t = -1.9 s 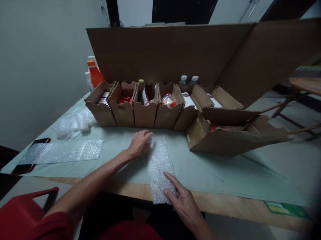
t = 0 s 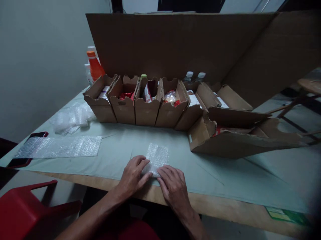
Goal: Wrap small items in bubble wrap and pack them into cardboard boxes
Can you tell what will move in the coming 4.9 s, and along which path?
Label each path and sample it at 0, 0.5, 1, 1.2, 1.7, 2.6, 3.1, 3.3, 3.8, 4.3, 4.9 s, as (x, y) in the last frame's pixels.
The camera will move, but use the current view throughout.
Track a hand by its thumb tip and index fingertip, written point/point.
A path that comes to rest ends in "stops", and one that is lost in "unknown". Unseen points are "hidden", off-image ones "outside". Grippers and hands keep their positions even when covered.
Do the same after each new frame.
bubble wrap strip: (156, 161) (155, 164) (149, 173) (160, 184) (200, 198) (220, 134) (226, 134) (215, 140) (190, 154) hidden hidden
cardboard box with red and pink packets: (238, 135) (238, 135) (238, 135) (238, 135) (238, 135) (238, 135) (238, 135) (238, 135) (221, 156) (207, 150) (175, 154)
left hand: (147, 172)/(150, 163) (146, 166)/(149, 159) (149, 177)/(152, 173) (156, 187)/(159, 187) (201, 157)/(209, 139) (222, 148)/(231, 149) (209, 148)/(210, 126) (212, 151)/(203, 128) (183, 170)/(176, 145) (163, 150)/(159, 128) (145, 149)/(145, 134)
right hand: (160, 177)/(155, 171) (160, 177)/(156, 169) (155, 178)/(151, 174) (160, 191)/(162, 166) (205, 195)/(205, 198) (223, 136)/(222, 140) outside/(318, 138) (273, 155)/(273, 144) (232, 175)/(230, 173) (208, 169)/(209, 172) (188, 187)/(205, 167)

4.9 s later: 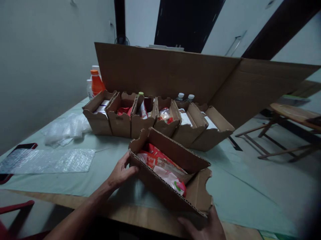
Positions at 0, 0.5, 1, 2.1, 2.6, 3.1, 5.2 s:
cardboard box with red and pink packets: (168, 172) (213, 193) hidden (233, 130) stops
cardboard box with white carton: (212, 128) (212, 128) (212, 128) (212, 128) (229, 151) (274, 211) (139, 165)
left hand: (139, 165)/(140, 150) (168, 181)/(165, 160) (170, 186)/(174, 175) (173, 191)/(176, 182) (172, 188)/(176, 180) (208, 188)/(202, 160) (122, 175)/(117, 171)
right hand: (181, 208)/(197, 186) (223, 221)/(265, 209) unknown

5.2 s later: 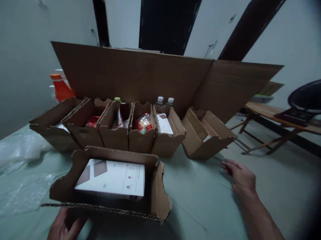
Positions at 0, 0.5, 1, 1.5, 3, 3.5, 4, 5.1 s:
bubble wrap strip: (24, 193) (24, 193) (24, 193) (24, 193) (24, 193) outside (72, 222) (70, 203)
cardboard box with white carton: (110, 187) (121, 185) (128, 185) (123, 180) (136, 160) stops
left hand: (84, 206)/(82, 197) (89, 209)/(89, 203) (87, 206)/(89, 202) (90, 201)/(94, 182) (67, 202)/(73, 184) (42, 206)/(52, 199) outside outside/(61, 224)

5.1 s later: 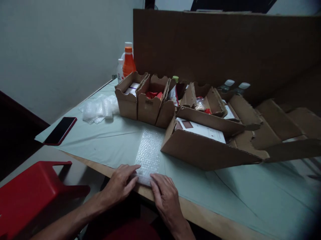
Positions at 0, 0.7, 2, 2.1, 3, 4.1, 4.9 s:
bubble wrap strip: (148, 157) (144, 153) (151, 181) (156, 185) (240, 136) (236, 145) (213, 144)
cardboard box with white carton: (208, 143) (208, 143) (208, 143) (208, 143) (208, 143) (208, 143) (176, 142)
left hand: (134, 177)/(141, 167) (136, 167)/(140, 158) (154, 186)/(154, 180) (158, 193)/(155, 188) (165, 143)/(167, 143) (164, 141)/(164, 136) (153, 158)/(146, 144)
right hand: (154, 182)/(149, 178) (152, 178)/(150, 167) (159, 184)/(164, 163) (158, 190)/(159, 172) (251, 138)/(255, 133) (302, 173)/(294, 171) (203, 171)/(206, 157)

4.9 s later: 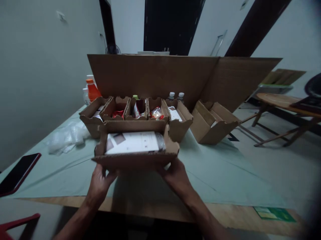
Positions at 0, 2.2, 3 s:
cardboard box with white carton: (135, 148) hidden (210, 138)
left hand: (119, 168)/(114, 158) (186, 179)/(185, 162) (185, 178)/(186, 163)

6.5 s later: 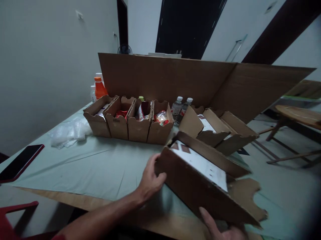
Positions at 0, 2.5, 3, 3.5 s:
cardboard box with white carton: (203, 183) (151, 144) stops
right hand: (200, 204)/(209, 200) (158, 170)/(163, 161) (159, 178)/(161, 172) (160, 179)/(161, 173)

